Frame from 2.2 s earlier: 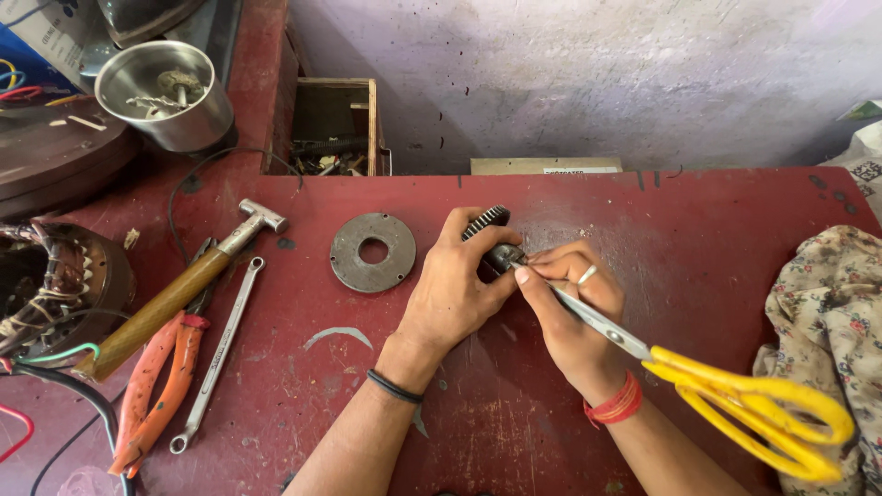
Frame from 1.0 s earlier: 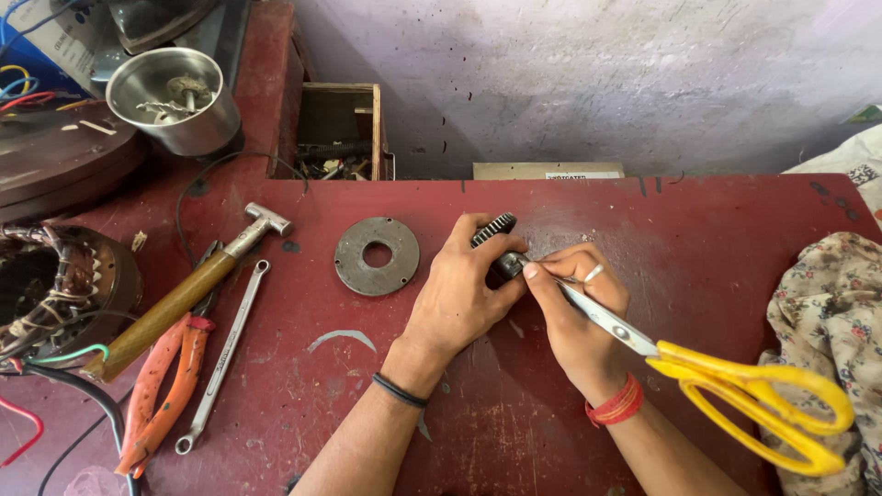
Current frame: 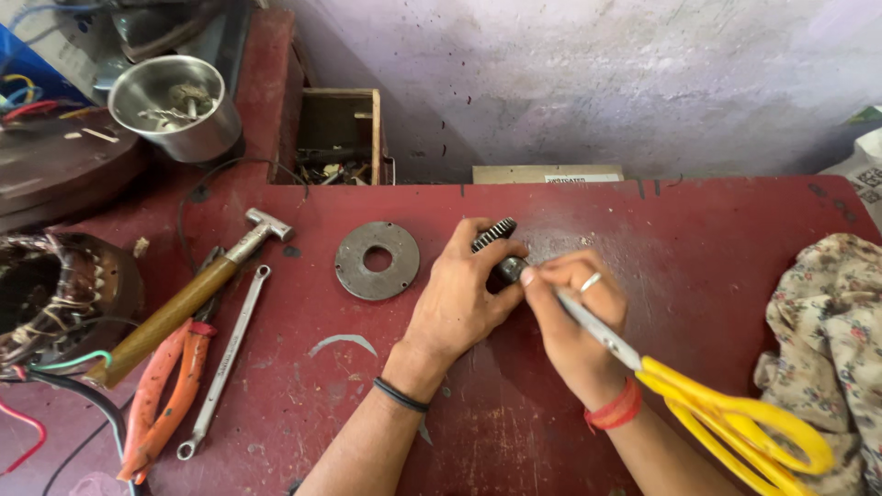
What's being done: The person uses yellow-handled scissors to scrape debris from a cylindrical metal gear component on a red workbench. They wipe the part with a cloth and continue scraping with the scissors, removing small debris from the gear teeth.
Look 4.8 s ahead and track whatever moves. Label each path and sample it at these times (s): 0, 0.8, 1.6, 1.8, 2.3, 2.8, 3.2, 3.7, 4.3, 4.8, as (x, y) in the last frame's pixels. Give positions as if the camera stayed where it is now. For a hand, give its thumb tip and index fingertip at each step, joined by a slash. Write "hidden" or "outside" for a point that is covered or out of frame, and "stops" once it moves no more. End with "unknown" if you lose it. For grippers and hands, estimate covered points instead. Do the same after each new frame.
yellow-handled scissors: (660, 380) (669, 374) (665, 387) (660, 392) (660, 390) (672, 382) (663, 383) (670, 381) (670, 378) (679, 368)

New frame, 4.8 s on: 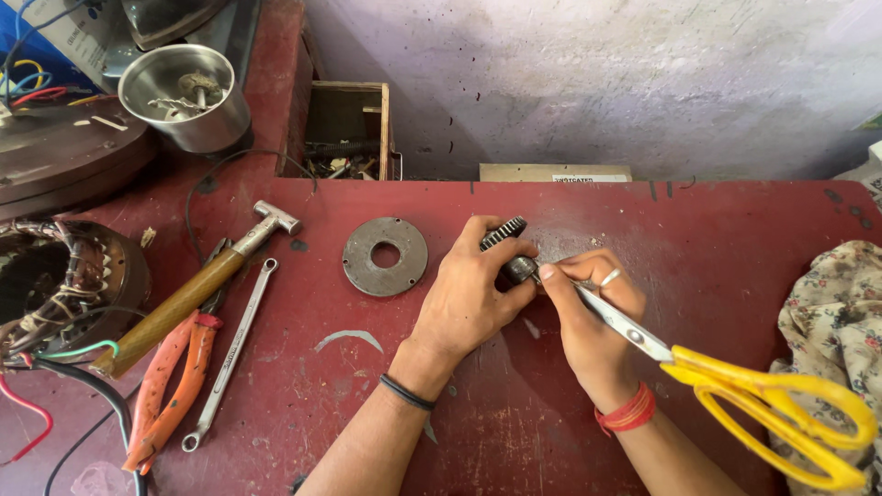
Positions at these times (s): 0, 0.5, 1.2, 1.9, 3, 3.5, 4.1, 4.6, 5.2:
yellow-handled scissors: (688, 368) (695, 363) (678, 390) (684, 370) (682, 382) (686, 368) (687, 369) (689, 376) (700, 342)
left hand: (532, 283)/(531, 247) (531, 281)/(529, 245) (529, 275)/(525, 240) (530, 281)/(528, 247) (531, 281)/(529, 246) (529, 279)/(527, 245) (530, 282)/(527, 248) (528, 275)/(525, 241) (522, 271)/(499, 214)
right hand: (543, 274)/(551, 282) (549, 271)/(556, 281) (546, 275)/(553, 284) (541, 274)/(550, 282) (543, 275)/(551, 283) (545, 272)/(552, 281) (544, 274)/(551, 283) (545, 276)/(551, 286) (566, 258)/(564, 257)

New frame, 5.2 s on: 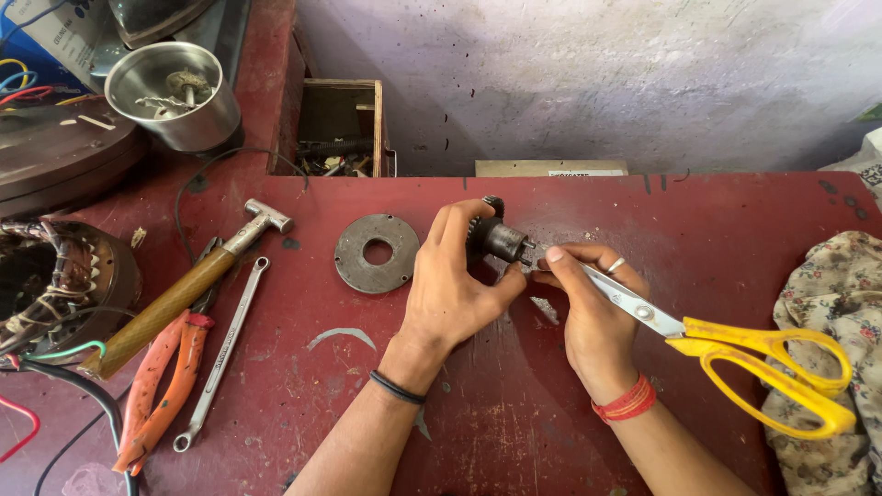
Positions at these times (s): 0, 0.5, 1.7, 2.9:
yellow-handled scissors: (692, 336) (693, 330) (673, 347) (678, 337)
left hand: (514, 267)/(490, 210) (521, 271)/(518, 232) stops
right hand: (559, 254)/(556, 253) (545, 264)/(545, 254) (540, 262)/(541, 263) (536, 259)/(538, 261)

